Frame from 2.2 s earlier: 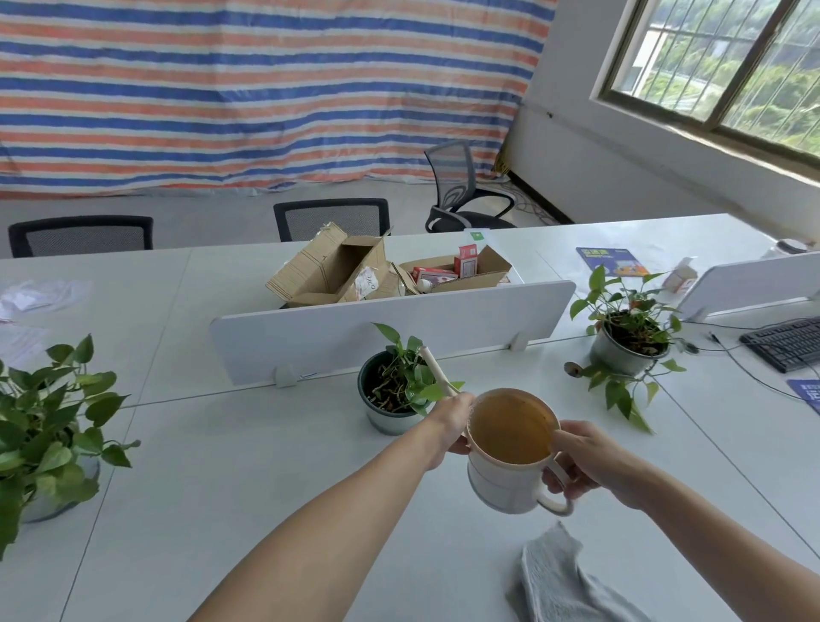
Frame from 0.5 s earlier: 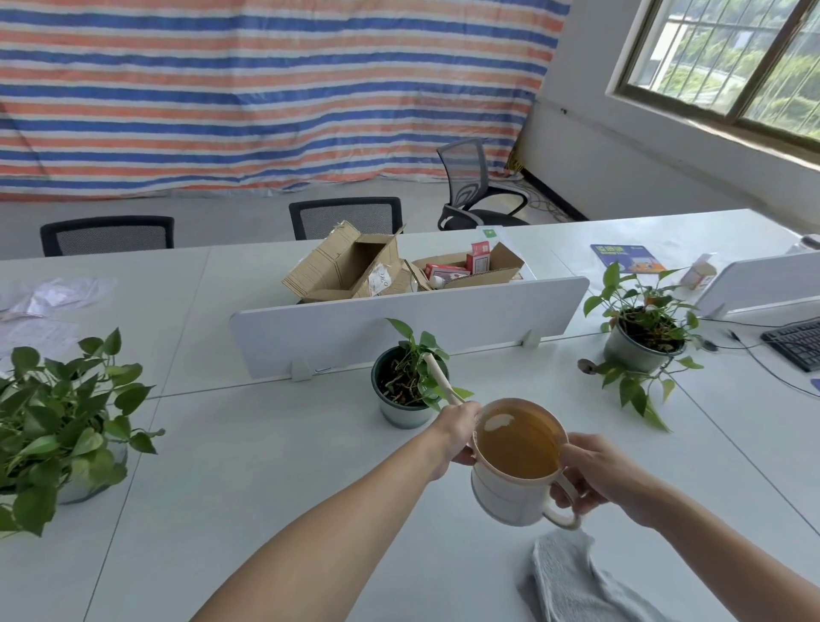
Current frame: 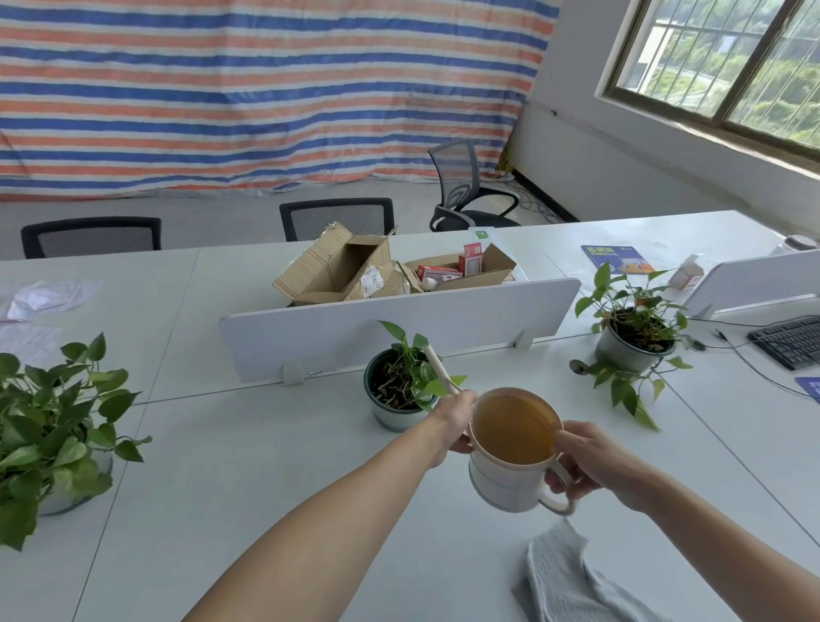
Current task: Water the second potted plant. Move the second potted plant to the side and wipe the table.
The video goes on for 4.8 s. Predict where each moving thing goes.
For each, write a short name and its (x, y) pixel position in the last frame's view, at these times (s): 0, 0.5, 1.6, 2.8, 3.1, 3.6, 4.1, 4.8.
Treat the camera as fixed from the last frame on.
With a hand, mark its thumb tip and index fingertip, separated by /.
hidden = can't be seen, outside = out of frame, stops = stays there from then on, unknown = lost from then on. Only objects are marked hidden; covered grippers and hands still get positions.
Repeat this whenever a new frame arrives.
cream watering can: (512, 448) (514, 458) (472, 463) (283, 514) (287, 508) stops
small plant in green pot: (401, 387) (401, 387) (401, 387) (401, 387) (402, 384) (463, 375) (537, 359) (544, 361)
gray cloth: (577, 582) (577, 582) (577, 582) (577, 582) (577, 582) (577, 582) (577, 582) (587, 599)
left hand: (474, 395)/(484, 412) (472, 403)/(483, 423) (434, 410)/(449, 432) (269, 424)/(281, 436) (336, 398)/(343, 409) (436, 381)/(433, 380) (523, 367)/(518, 362) (449, 500)/(456, 503)
right hand: (560, 443)/(544, 455) (559, 454)/(546, 465) (516, 466)/(498, 471) (373, 439)/(372, 449) (399, 409)/(396, 414) (491, 388)/(489, 393) (569, 367)/(565, 372) (555, 553)/(555, 562)

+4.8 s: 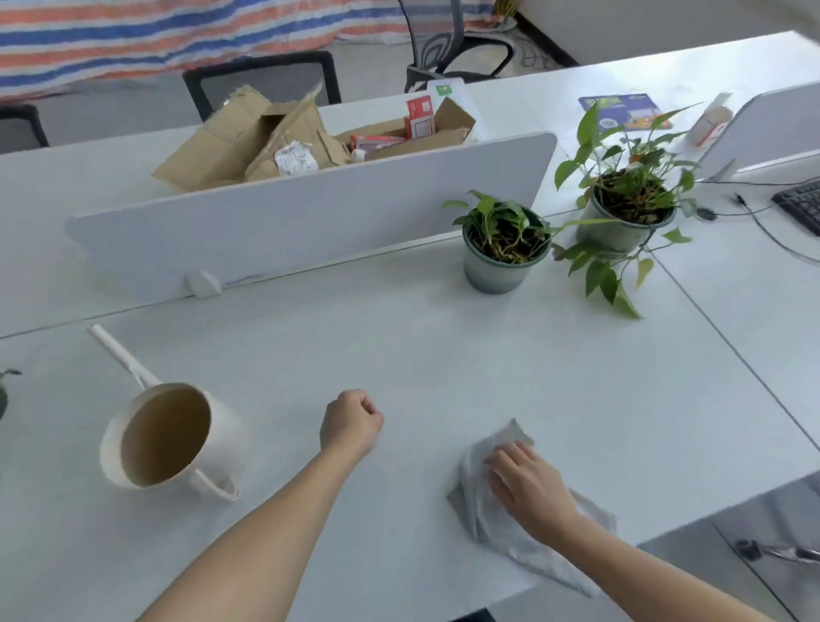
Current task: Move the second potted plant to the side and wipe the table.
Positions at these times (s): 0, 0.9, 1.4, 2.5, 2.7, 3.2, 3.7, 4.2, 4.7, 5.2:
cream watering can: (176, 436) (176, 436) (176, 436) (176, 436) (176, 436) (176, 436) (148, 439) (76, 434) stops
gray cloth: (523, 507) (412, 398) (365, 306) (425, 467) (416, 491) (379, 486) (379, 486) (379, 486) (383, 514) (293, 469)
left hand: (371, 417)/(378, 421) (304, 391)/(271, 373) (305, 383)/(277, 387) (289, 443)/(295, 451) (271, 505)/(277, 517) (134, 592)/(114, 545) (130, 619)/(114, 540) (65, 618)/(101, 555) (133, 577)/(136, 534) (137, 547)/(144, 519)
right hand: (488, 466)/(491, 472) (389, 398)/(408, 359) (344, 311)/(360, 286) (406, 476)/(418, 431) (392, 475)/(424, 437) (192, 455)/(211, 479) (163, 466)/(167, 485) (63, 465)/(60, 484) (376, 490)/(404, 463) (282, 458)/(316, 419)

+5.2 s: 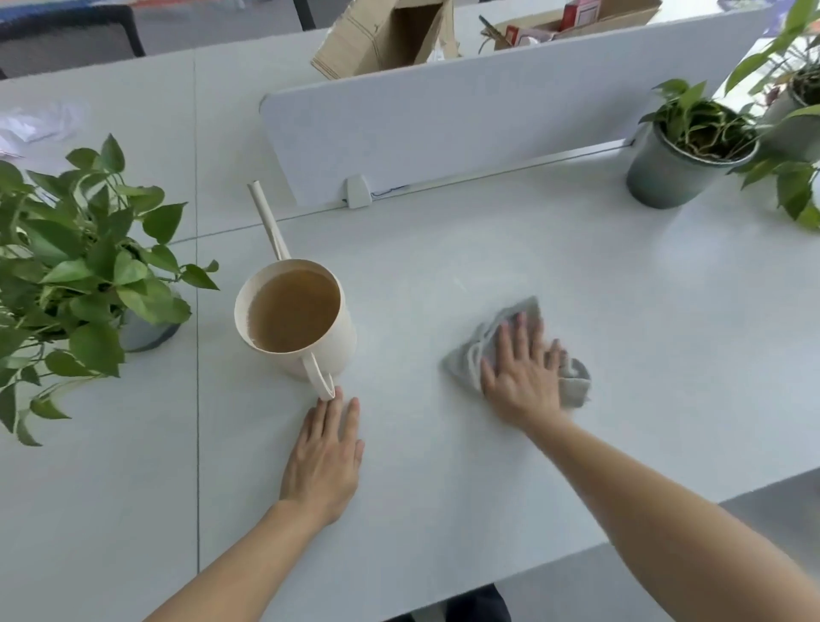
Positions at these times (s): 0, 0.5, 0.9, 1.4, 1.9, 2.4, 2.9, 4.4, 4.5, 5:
small plant in green pot: (689, 153) (689, 153) (689, 153) (689, 153) (689, 153) (689, 153) (658, 157) (377, 206) stops
gray cloth: (515, 362) (456, 306) (477, 218) (538, 274) (654, 350) (707, 279) (707, 279) (685, 273) (669, 269) (749, 235)
left hand: (360, 434)/(345, 414) (382, 409)/(363, 384) (387, 408)/(364, 375) (388, 408)/(362, 385) (465, 352)/(445, 319) (535, 331)/(481, 286) (536, 331)/(482, 286) (475, 326)/(437, 285) (497, 306)/(463, 266) (532, 298)/(494, 251)
right hand: (481, 357)/(502, 324) (426, 327)/(422, 294) (450, 221)/(466, 200) (512, 283)/(525, 255) (634, 358)/(643, 321) (701, 192)/(694, 204) (690, 171)/(684, 177) (653, 238)/(664, 232) (669, 273)/(684, 260) (727, 221)/(740, 211)

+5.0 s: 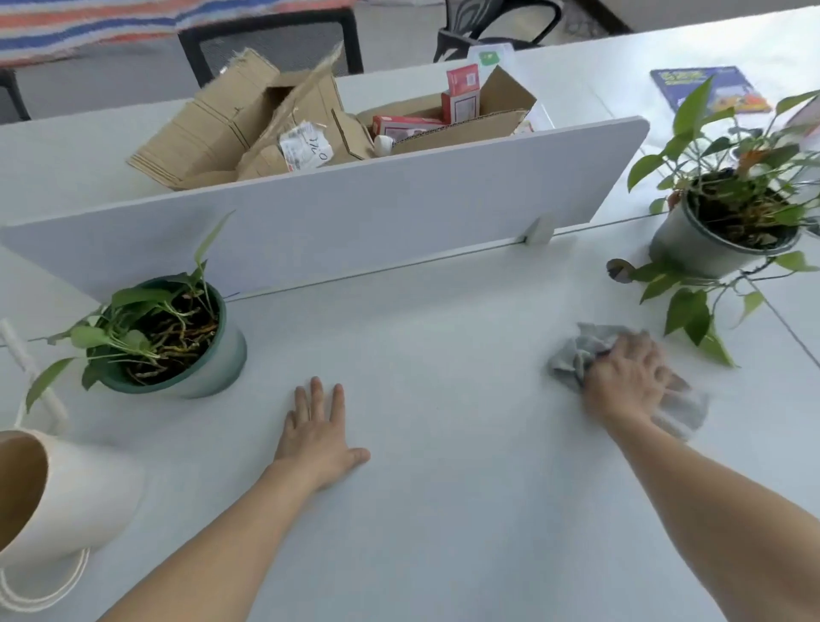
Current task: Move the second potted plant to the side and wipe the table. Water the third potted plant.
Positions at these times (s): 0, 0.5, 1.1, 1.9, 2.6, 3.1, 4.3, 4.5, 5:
gray cloth: (624, 377) (534, 286) (408, 303) (396, 491) (293, 503) (292, 426) outside outside outside
left hand: (366, 443)/(333, 379) (364, 444)/(332, 379) (253, 493)/(229, 457) (236, 506)/(223, 467) (32, 594)/(5, 557) (36, 588)/(22, 554) outside outside outside
right hand: (605, 353)/(626, 337) (501, 282)/(531, 258) (361, 300)/(397, 269) (335, 521)/(360, 456) (204, 535)/(254, 453) (214, 436)/(256, 387) outside outside outside/(0, 558)

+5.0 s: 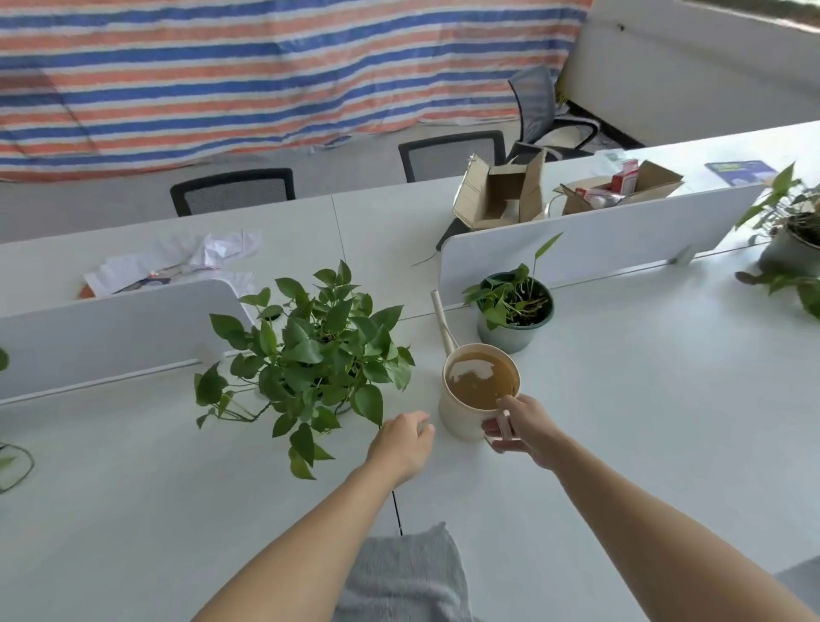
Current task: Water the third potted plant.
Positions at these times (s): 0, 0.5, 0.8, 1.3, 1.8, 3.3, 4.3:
cream watering can: (478, 390) (486, 396) (473, 400) (422, 404) (407, 415) stops
left hand: (426, 423)/(427, 419) (437, 391)/(427, 370) (425, 372)/(419, 352) (371, 369)/(388, 360) (353, 382)/(370, 374) (360, 381)/(376, 369) (350, 384)/(366, 377)
right hand: (504, 409)/(492, 411) (519, 414)/(505, 422) (517, 416)/(501, 425) (468, 407)/(451, 428) (449, 412)/(436, 436) (456, 405)/(450, 427) (454, 406)/(445, 430)

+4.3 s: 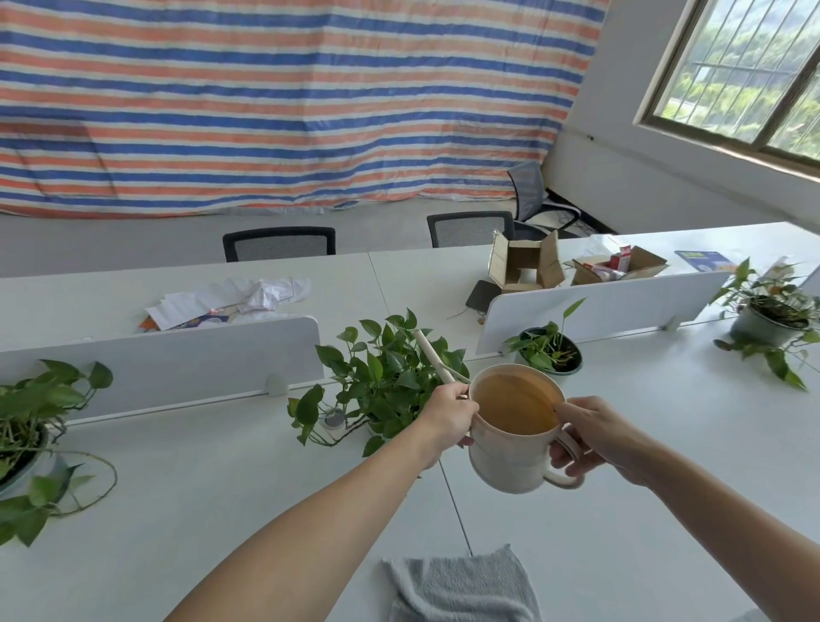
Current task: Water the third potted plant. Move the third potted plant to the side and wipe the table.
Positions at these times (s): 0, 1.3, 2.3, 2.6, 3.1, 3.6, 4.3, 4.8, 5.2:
cream watering can: (514, 427) (517, 441) (522, 439) (520, 429) (439, 388) (236, 470) (144, 528) (127, 523) (127, 523)
left hand: (471, 402)/(484, 396) (476, 415)/(486, 409) (480, 414)/(488, 404) (479, 406)/(489, 397) (397, 380)/(402, 364) (170, 476)/(193, 449) (83, 515)/(100, 513) (234, 448)/(224, 458) (340, 410)/(349, 418)
right hand: (560, 419)/(552, 439) (565, 432)/(557, 453) (570, 429)/(559, 451) (566, 416)/(556, 439) (482, 379)/(472, 395) (271, 471)/(263, 476) (146, 548)/(153, 530) (373, 502)/(364, 515) (439, 442)/(436, 447)

